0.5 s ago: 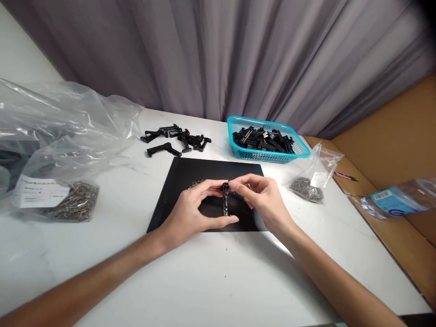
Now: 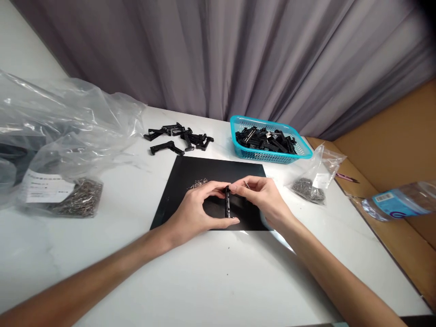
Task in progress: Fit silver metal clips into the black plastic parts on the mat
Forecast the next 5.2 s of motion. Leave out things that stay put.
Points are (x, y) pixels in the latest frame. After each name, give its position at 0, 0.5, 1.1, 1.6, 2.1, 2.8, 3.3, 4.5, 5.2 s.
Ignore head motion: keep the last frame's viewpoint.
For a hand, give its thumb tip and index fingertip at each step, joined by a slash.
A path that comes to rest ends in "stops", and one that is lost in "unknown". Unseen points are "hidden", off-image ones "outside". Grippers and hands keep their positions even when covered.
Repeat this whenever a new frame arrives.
black plastic part: (228, 202) (227, 202) (226, 200) (226, 201) (226, 201) (225, 199) (257, 134) hidden hidden
black plastic part: (166, 145) (166, 145) (166, 145) (166, 145) (166, 145) (166, 145) (149, 147) (161, 148) (189, 169)
thin metal tool: (247, 185) (244, 184) (240, 183) (236, 186) (234, 187) hidden hidden hidden hidden
left hand: (238, 222)/(233, 189) (239, 223)/(231, 189) (238, 219)/(231, 190) (238, 221)/(232, 191) (237, 222)/(231, 192) (235, 220)/(227, 187) (183, 161)/(184, 151) (181, 152)/(178, 134) (205, 174)/(209, 171)
right hand: (230, 187)/(232, 191) (247, 170)/(240, 181) (245, 173)/(243, 181) (241, 176)/(238, 184) (238, 179)/(235, 187) (244, 174)/(241, 190) (255, 137)/(255, 141) (183, 211)/(181, 190) (224, 192)/(217, 193)

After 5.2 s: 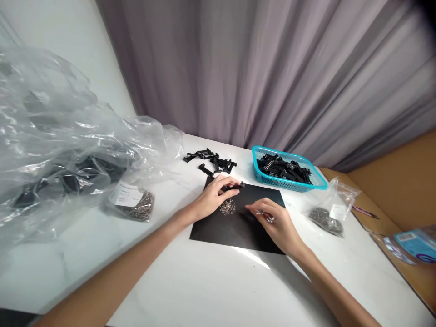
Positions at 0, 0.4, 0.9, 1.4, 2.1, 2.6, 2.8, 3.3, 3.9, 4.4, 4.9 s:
black plastic part: (232, 186) (246, 191) (256, 200) (260, 204) (260, 212) (260, 209) (260, 207) (257, 203) (258, 203) (255, 195) (255, 196)
thin metal tool: hidden hidden hidden (277, 216) (268, 219) (267, 217) (266, 217) (264, 215) (295, 199) hidden hidden
left hand: (239, 191)/(241, 189) (245, 189)/(247, 199) (259, 217)/(248, 186) (256, 226)/(257, 193) (250, 224)/(259, 200) (255, 227)/(257, 197) (256, 226)/(256, 194) (251, 219)/(253, 191) (256, 222)/(253, 192) (254, 210)/(246, 186) (252, 211)/(246, 187)
right hand: (255, 208)/(247, 209) (263, 206)/(258, 208) (264, 205)/(261, 201) (258, 215)/(256, 218) (257, 228)/(259, 229) (268, 209)/(266, 219) (283, 198)/(269, 207) (268, 212)/(258, 217) (294, 194)/(282, 208) (264, 218)/(257, 209) (263, 217)/(257, 212)

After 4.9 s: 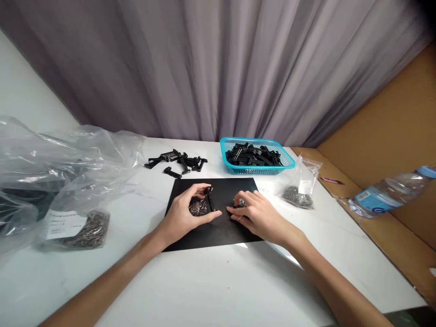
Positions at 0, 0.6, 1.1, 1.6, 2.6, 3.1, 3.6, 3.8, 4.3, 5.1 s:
black plastic part: (211, 200) (211, 211) hidden hidden (220, 215) (221, 215) (220, 216) (219, 214) (217, 210) (220, 214)
thin metal tool: hidden (235, 212) (233, 210) (232, 208) (242, 207) (234, 216) (233, 221) (234, 226) (243, 219) (232, 197)
left hand: (219, 213)/(211, 188) (216, 225)/(213, 198) unknown
right hand: (234, 214)/(228, 211) (232, 202)/(228, 203) unknown

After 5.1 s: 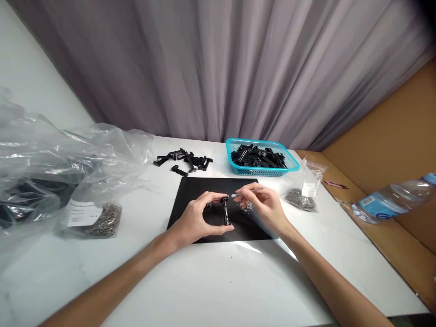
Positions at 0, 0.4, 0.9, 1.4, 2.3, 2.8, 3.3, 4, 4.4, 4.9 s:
black plastic part: (225, 211) (226, 212) (219, 195) (216, 195) (221, 198) (230, 210) (231, 211) (229, 211) (226, 208) (227, 207)
thin metal tool: (238, 194) (233, 198) (237, 199) (243, 201) hidden hidden (245, 204) (238, 211) (241, 214) hidden
left hand: (231, 229)/(227, 198) (231, 230)/(228, 201) (229, 211)/(221, 185) (226, 208)/(217, 182) (230, 214)/(223, 184) (238, 229)/(233, 195) (239, 231)/(233, 197) (237, 229)/(231, 195) (234, 225)/(229, 193) (234, 226)/(229, 194)
right hand: (243, 191)/(238, 195) (238, 195)/(233, 199) (245, 191)/(238, 199) (248, 188)/(241, 200) (235, 203)/(235, 210) (241, 192)/(238, 196) (238, 196)/(235, 199) (234, 200)/(229, 199) (236, 203)/(225, 198) (234, 195)/(230, 194)

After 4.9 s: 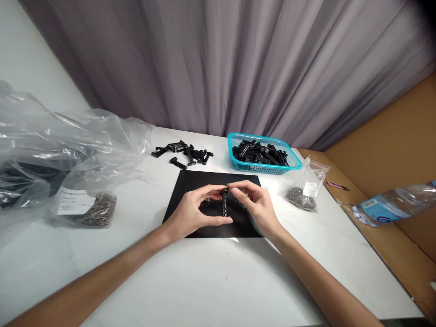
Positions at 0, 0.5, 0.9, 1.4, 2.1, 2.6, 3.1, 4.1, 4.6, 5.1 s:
black plastic part: (225, 203) (225, 209) (225, 205) (226, 208) (228, 211) (224, 183) (255, 148) hidden hidden hidden
black plastic part: (178, 163) (178, 163) (178, 163) (178, 163) (178, 163) (178, 163) (174, 168) (183, 170) (193, 171) (200, 180)
thin metal tool: hidden hidden hidden (236, 194) (235, 197) hidden hidden (207, 225) hidden hidden
left hand: (231, 222)/(227, 190) (231, 227)/(229, 197) (231, 224)/(229, 194) (232, 227)/(230, 197) (232, 230)/(230, 199) (216, 200)/(209, 171) (178, 173)/(182, 168) (190, 171)/(190, 169) (197, 173)/(199, 162) (199, 168)/(209, 170)
right hand: (233, 191)/(229, 189) (228, 195)/(231, 197) (249, 180)/(237, 192) (239, 194)/(235, 197) (241, 190)/(236, 198) (227, 190)/(227, 191) (253, 151)/(251, 153) (198, 234)/(193, 212) (197, 243)/(191, 219) (218, 206)/(212, 207)

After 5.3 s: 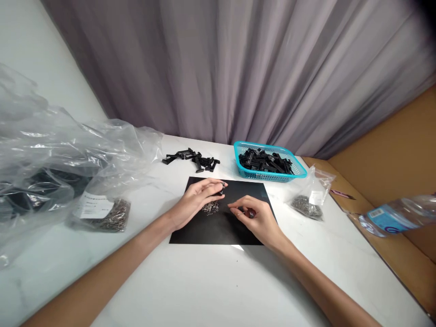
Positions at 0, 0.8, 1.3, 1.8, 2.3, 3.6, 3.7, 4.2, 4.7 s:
black plastic part: (219, 186) (226, 196) (229, 205) (229, 206) (231, 206) (233, 207) (235, 208) (235, 214) (230, 205)
thin metal tool: hidden hidden hidden hidden hidden hidden hidden (248, 218) (258, 203)
left hand: (221, 185)/(225, 187) (231, 209)/(225, 199) (232, 221)/(231, 196) (234, 222)/(233, 196) (235, 222)/(234, 192) (231, 219)/(238, 192) (231, 220)/(239, 193) (231, 223)/(243, 200) (231, 221)/(232, 190)
right hand: (233, 208)/(228, 209) (245, 202)/(243, 204) (246, 208)/(239, 206) (241, 209)/(237, 210) (241, 208)/(239, 200) (242, 221)/(237, 226) (240, 223)/(238, 226) (234, 228)/(238, 228) (258, 200)/(248, 209)

